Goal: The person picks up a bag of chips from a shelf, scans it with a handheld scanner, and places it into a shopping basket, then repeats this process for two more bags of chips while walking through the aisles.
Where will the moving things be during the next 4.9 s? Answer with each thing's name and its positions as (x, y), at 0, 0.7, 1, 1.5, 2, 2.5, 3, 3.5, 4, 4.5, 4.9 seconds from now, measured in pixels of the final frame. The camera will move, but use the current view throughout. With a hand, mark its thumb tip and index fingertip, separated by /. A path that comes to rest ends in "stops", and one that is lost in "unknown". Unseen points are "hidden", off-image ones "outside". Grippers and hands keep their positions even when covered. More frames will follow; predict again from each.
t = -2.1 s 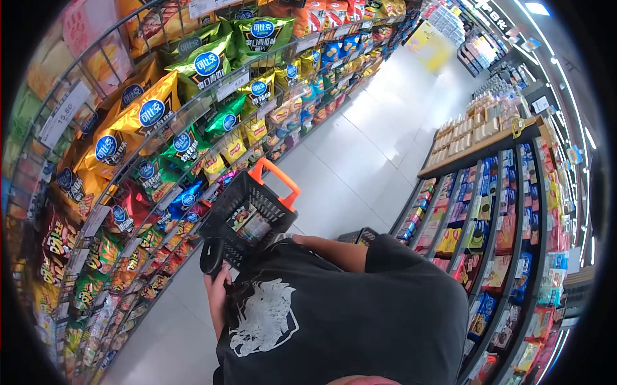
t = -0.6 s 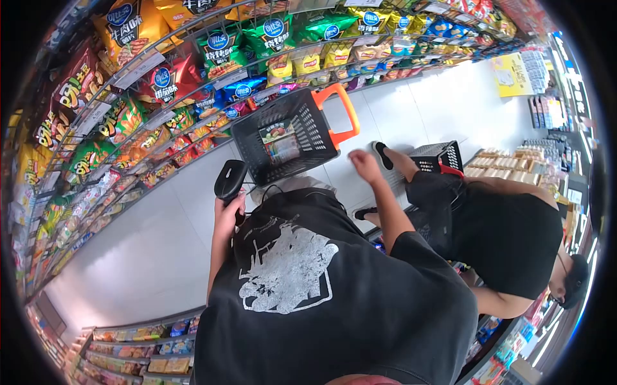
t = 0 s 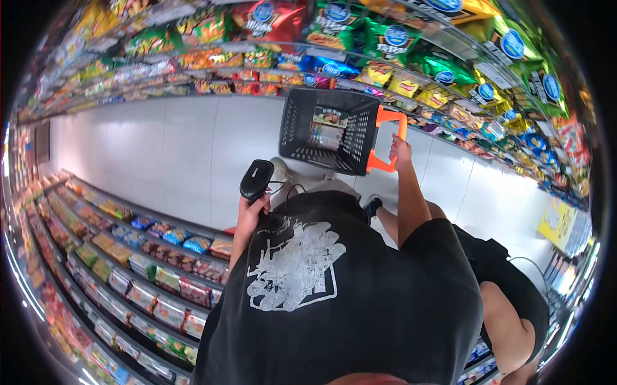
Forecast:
black shopping basket with orange handle: (330, 130) (263, 119) (237, 117) (227, 119) (210, 129) (166, 124) (131, 121) (108, 119) (96, 121) stops
black handheld barcode scanner: (255, 180) (175, 226) (166, 239) (124, 210) (104, 173) (85, 173) (72, 184) (63, 163) (63, 148) (59, 130) (60, 126)
left hand: (267, 195)/(268, 189) (186, 234)/(188, 231) (174, 244)/(176, 243) (129, 214)/(130, 215) (106, 180)/(107, 180) (86, 180)/(87, 179) (73, 188)/(75, 185) (63, 168)/(65, 165) (63, 153)/(64, 150) (58, 136)/(60, 134) (59, 133)/(60, 132)
right hand: (393, 134)/(395, 142) (300, 113)/(296, 119) (260, 109)/(258, 117) (246, 116)/(248, 124) (225, 138)/(224, 148) (163, 124)/(163, 131) (122, 113)/(122, 119) (98, 113)/(98, 117) (86, 116)/(87, 120) (108, 150)/(110, 151) (97, 166)/(99, 166)

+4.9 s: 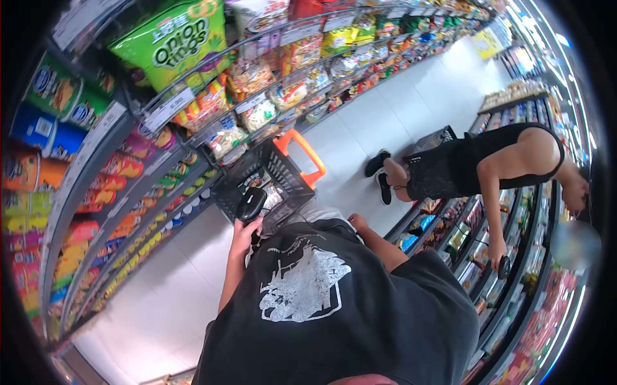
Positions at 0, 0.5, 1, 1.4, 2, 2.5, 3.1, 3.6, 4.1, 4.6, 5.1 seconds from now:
black shopping basket with orange handle: (263, 188) (263, 188) (263, 188) (272, 178) (264, 174) (269, 178) stops
black handheld barcode scanner: (250, 205) (257, 189) (265, 191) (283, 177) (288, 174) (269, 177) (264, 181) (272, 182) (277, 173) (283, 169) (275, 199)
left hand: (260, 220)/(261, 216) (268, 205)/(268, 201) (277, 205)/(275, 201) (295, 192)/(291, 188) (298, 190)/(295, 186) (280, 192)/(278, 189) (278, 194)/(275, 189) (286, 197)/(281, 190) (291, 187)/(289, 182) (298, 183)/(289, 176) (293, 205)/(286, 204)
right hand: (348, 221)/(347, 221) (343, 224)/(344, 215) (338, 174)/(337, 176) (308, 156)/(309, 156) (310, 156)/(311, 156) (312, 162)/(316, 152) (325, 219)/(330, 210) (316, 201)/(319, 199) (325, 153)/(331, 159) (321, 162)/(323, 161) (299, 152)/(300, 153)

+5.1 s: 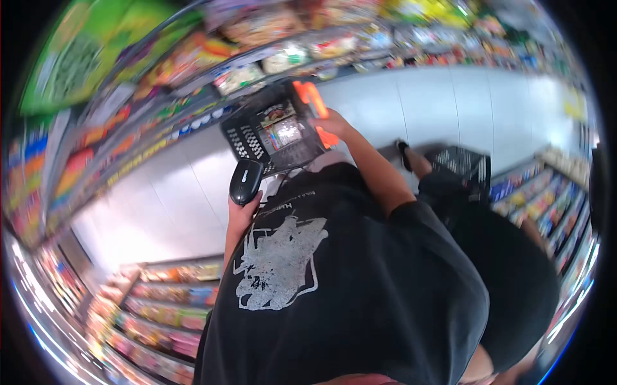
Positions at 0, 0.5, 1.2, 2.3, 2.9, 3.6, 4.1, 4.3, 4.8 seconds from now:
black shopping basket with orange handle: (276, 128) (258, 135) (207, 155) (142, 185) (126, 195) (111, 204) (103, 211) (106, 205) (106, 205)
black handheld barcode scanner: (246, 181) (216, 215) (177, 267) (115, 259) (100, 274) (91, 270) (78, 256) (76, 251) (68, 240)
left hand: (261, 195)/(257, 189) (230, 223)/(223, 213) (185, 270)/(184, 267) (118, 262)/(118, 258) (102, 276)/(103, 275) (93, 271)/(94, 272) (81, 259)/(82, 261) (78, 254)/(79, 255) (71, 245)/(72, 245)
right hand: (310, 120)/(314, 118) (303, 114)/(308, 120) (226, 139)/(228, 142) (138, 184)/(139, 188) (113, 199)/(116, 203) (103, 220)/(108, 217) (93, 228)/(99, 224) (108, 230)/(112, 227) (121, 245)/(122, 243)

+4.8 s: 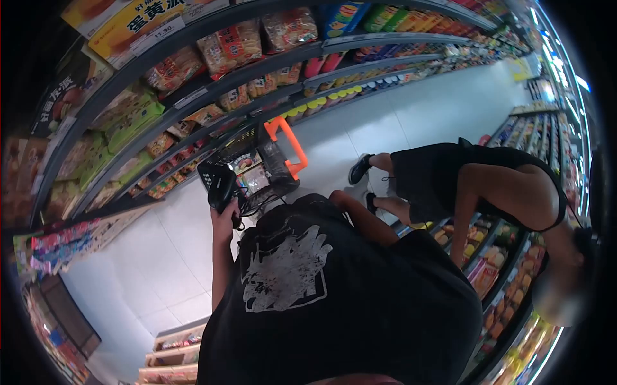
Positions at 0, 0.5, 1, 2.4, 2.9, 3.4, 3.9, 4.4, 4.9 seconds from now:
black handheld barcode scanner: (221, 187) (215, 197) (210, 198) (255, 175) (276, 170) (303, 170) (306, 167) (306, 166) (272, 181)
left hand: (235, 199)/(233, 200) (224, 208)/(225, 207) (221, 209)/(221, 214) (265, 187)/(263, 187) (285, 183)/(284, 183) (309, 184)/(306, 176) (312, 180)/(310, 176) (313, 180)/(311, 176) (283, 192)/(283, 191)
right hand: (330, 206)/(330, 204) (329, 240)/(327, 237) (307, 220)/(304, 214) (322, 198)/(320, 196) (360, 181)/(351, 181) (374, 171)/(365, 174) (371, 165)/(364, 169) (352, 174)/(354, 178) (326, 163)/(331, 164)

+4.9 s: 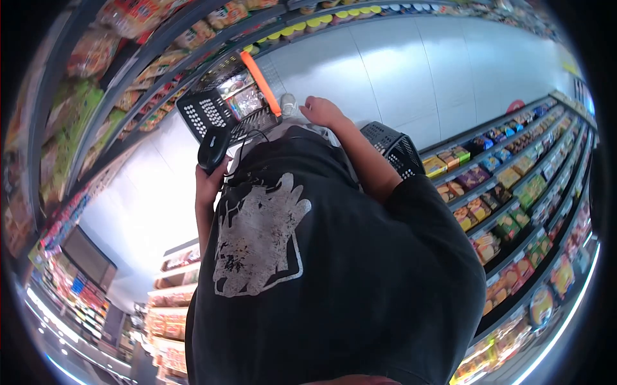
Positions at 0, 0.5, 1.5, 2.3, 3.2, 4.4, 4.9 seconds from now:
black shopping basket with orange handle: (228, 101) (219, 110) (144, 179) (181, 144) (258, 90) (356, 40) (398, 36)
black handheld barcode scanner: (213, 148) (180, 184) (217, 160) (363, 169) (438, 165) (520, 97) (537, 106)
left hand: (226, 161)/(227, 158) (193, 189)/(195, 189) (208, 187)/(212, 162) (203, 120)/(206, 123) (270, 90)/(272, 98) (379, 35)/(382, 42) (426, 31)/(427, 37)
right hand: (299, 109)/(309, 108) (243, 90)/(247, 95) (215, 190)/(211, 165) (341, 184)/(351, 175) (423, 173)/(429, 164) (517, 99)/(517, 96) (534, 105)/(533, 104)

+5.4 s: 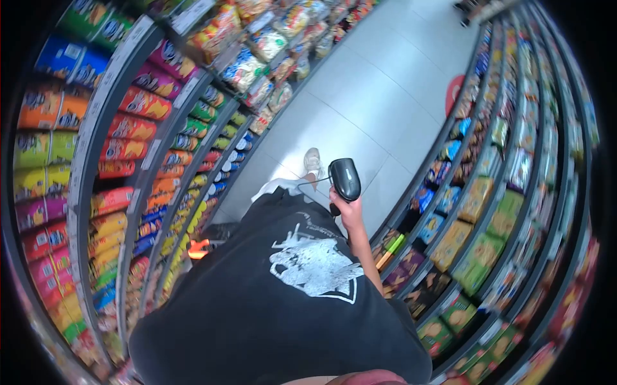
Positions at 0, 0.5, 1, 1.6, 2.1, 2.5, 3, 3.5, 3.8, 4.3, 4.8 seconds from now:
black shopping basket with orange handle: (214, 241) (239, 226) (261, 189) (276, 150) (273, 154) (267, 158) stops
black handheld barcode scanner: (344, 180) (356, 86) (360, 53) (361, 54) (347, 60) (327, 58) (294, 102) (278, 119) (275, 133) (278, 127) (301, 96)
left hand: (205, 242)/(210, 243) (248, 208)/(250, 209) (285, 153)/(286, 155) (316, 107)/(315, 113) (314, 104)/(303, 106) (355, 75)/(334, 64) (309, 116)/(302, 108) (303, 117)/(300, 117) (298, 129)/(295, 129) (302, 125)/(297, 125) (323, 102)/(321, 101)
right hand: (332, 196)/(334, 188) (351, 103)/(349, 96) (367, 69)/(361, 65) (373, 65)/(364, 60) (362, 72)/(346, 62) (348, 75)/(331, 62) (335, 111)/(310, 87) (370, 106)/(368, 104) (380, 115)/(379, 111) (363, 113)/(358, 114) (355, 108)/(349, 109)

